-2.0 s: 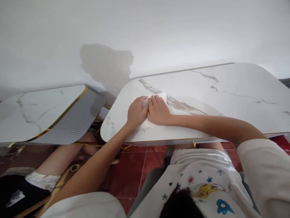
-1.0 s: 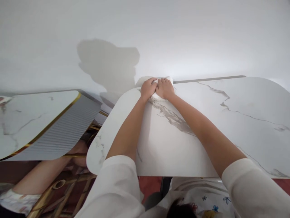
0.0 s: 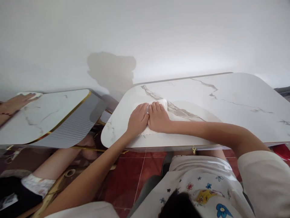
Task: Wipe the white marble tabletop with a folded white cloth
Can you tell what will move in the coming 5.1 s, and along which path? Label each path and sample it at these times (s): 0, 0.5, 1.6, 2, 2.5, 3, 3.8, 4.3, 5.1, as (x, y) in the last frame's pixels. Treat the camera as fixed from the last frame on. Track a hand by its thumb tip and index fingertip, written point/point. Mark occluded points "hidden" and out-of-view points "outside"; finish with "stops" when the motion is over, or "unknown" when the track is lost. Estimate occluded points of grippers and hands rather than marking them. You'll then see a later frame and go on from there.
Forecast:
folded white cloth: (150, 116) (166, 124) (168, 84) (169, 86) (165, 109) (165, 129) (167, 90) (167, 84) (166, 97)
left hand: (147, 112)/(151, 105) (164, 119)/(167, 109) (167, 79)/(169, 76) (168, 82)/(170, 78) (162, 105)/(165, 98) (163, 124)/(165, 114) (165, 87)/(169, 81) (164, 79)/(168, 76) (164, 93)/(168, 87)
right hand: (148, 116)/(150, 105) (166, 122)/(164, 110) (168, 80)/(169, 78) (169, 84)/(169, 79) (164, 107)/(165, 97) (165, 130)/(164, 115) (168, 88)/(167, 82) (167, 79)/(167, 77) (166, 96)/(166, 88)

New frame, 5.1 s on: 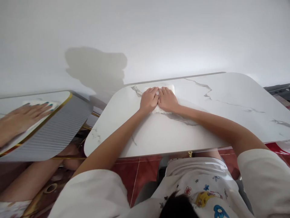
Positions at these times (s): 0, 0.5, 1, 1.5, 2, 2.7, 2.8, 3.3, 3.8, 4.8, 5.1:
folded white cloth: (159, 99) (159, 131) (172, 114) (173, 90) (173, 84) (175, 90) (175, 93) (181, 126) (181, 113) (176, 82) (176, 82)
left hand: (157, 95)/(161, 88) (156, 126)/(159, 114) (171, 110)/(173, 101) (171, 86)/(173, 81) (171, 77)/(173, 75) (173, 85)/(175, 81) (173, 88)/(176, 84) (179, 122)/(180, 110) (179, 108)/(181, 101) (174, 76)/(176, 74) (174, 76)/(176, 75)
right hand: (159, 97)/(159, 89) (159, 131)/(158, 116) (173, 114)/(170, 103) (174, 87)/(170, 82) (172, 78)/(171, 75) (175, 87)/(173, 81) (176, 90)/(174, 84) (182, 125)/(178, 112) (181, 111)/(178, 102) (175, 77)/(175, 76) (176, 77)/(175, 76)

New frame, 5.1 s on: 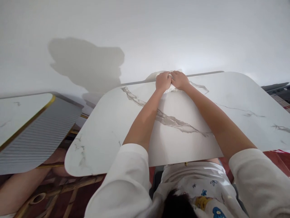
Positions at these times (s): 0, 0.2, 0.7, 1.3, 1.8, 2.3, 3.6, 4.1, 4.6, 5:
folded white cloth: (171, 82) (172, 85) (174, 101) (184, 144) (190, 108) (181, 83) (192, 119) (211, 137) (200, 105) (191, 85)
left hand: (168, 76)/(171, 74) (169, 79)/(172, 76) (171, 96)/(175, 91) (182, 139)/(185, 124) (186, 103)/(188, 96) (179, 79)/(180, 75) (188, 117)/(187, 105) (209, 133)/(206, 117) (200, 100)/(198, 94) (192, 81)/(190, 77)
right hand: (170, 77)/(170, 75) (171, 80)/(169, 76) (174, 97)/(173, 91) (185, 143)/(177, 125) (189, 101)/(184, 95) (183, 79)/(179, 75) (193, 117)/(189, 105) (214, 132)/(206, 117) (203, 99)/(197, 91) (194, 81)/(190, 75)

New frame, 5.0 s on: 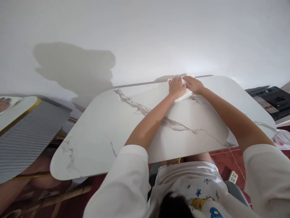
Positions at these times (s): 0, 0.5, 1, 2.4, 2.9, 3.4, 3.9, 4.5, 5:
folded white cloth: (183, 88) (183, 85) (188, 101) (195, 92) (190, 83) (197, 94) (210, 116) (231, 115) (212, 94)
left hand: (183, 84)/(182, 81) (183, 83)/(182, 76) (186, 99)/(185, 90) (197, 87)/(194, 82) (192, 78)/(190, 75) (197, 91)/(195, 85) (210, 114)/(206, 102) (235, 112)/(230, 101) (216, 89)/(212, 83)
right hand: (186, 84)/(181, 78) (185, 81)/(182, 76) (188, 97)/(184, 90) (198, 87)/(194, 81) (193, 79)/(189, 74) (199, 90)/(194, 84) (213, 113)/(206, 102) (234, 112)/(226, 100) (215, 89)/(209, 83)

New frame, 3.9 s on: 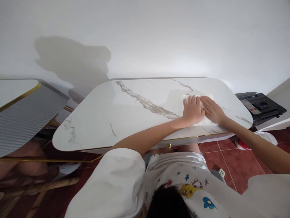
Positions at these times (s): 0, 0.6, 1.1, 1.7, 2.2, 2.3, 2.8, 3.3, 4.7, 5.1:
folded white cloth: (200, 111) (218, 111) (204, 94) (196, 82) (197, 90) (198, 93) (215, 116) (223, 112) (203, 88) (210, 102)
left hand: (200, 108)/(198, 98) (221, 108)/(218, 99) (208, 89)/(205, 84) (199, 79)/(197, 76) (200, 87)/(198, 82) (201, 90)/(199, 85) (218, 114)/(215, 102) (229, 109)/(224, 100) (206, 84)/(204, 79) (215, 99)/(210, 90)
right hand: (203, 108)/(198, 98) (221, 108)/(215, 98) (207, 89)/(203, 84) (199, 79)/(196, 75) (201, 87)/(197, 82) (202, 90)/(198, 84) (219, 114)/(214, 102) (228, 109)/(222, 99) (206, 84)/(203, 79) (214, 98)/(210, 91)

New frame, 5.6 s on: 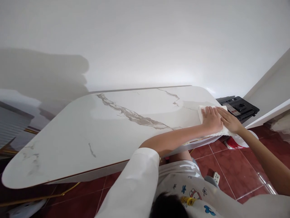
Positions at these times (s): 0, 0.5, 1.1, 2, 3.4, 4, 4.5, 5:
folded white cloth: (214, 121) (211, 107) (198, 92) (160, 94) (80, 108) (39, 152) (66, 161) (105, 119)
left hand: (220, 120)/(214, 108) (215, 104)/(211, 97) (201, 90)/(199, 87) (159, 92)/(161, 87) (78, 101)/(85, 97) (33, 144)/(48, 131) (61, 152)/(70, 138) (99, 113)/(105, 105)
right hand: (219, 118)/(213, 109) (215, 104)/(209, 98) (201, 90)/(198, 86) (162, 90)/(159, 86) (77, 103)/(85, 97) (31, 149)/(47, 131) (62, 159)/(68, 139) (100, 115)/(106, 105)

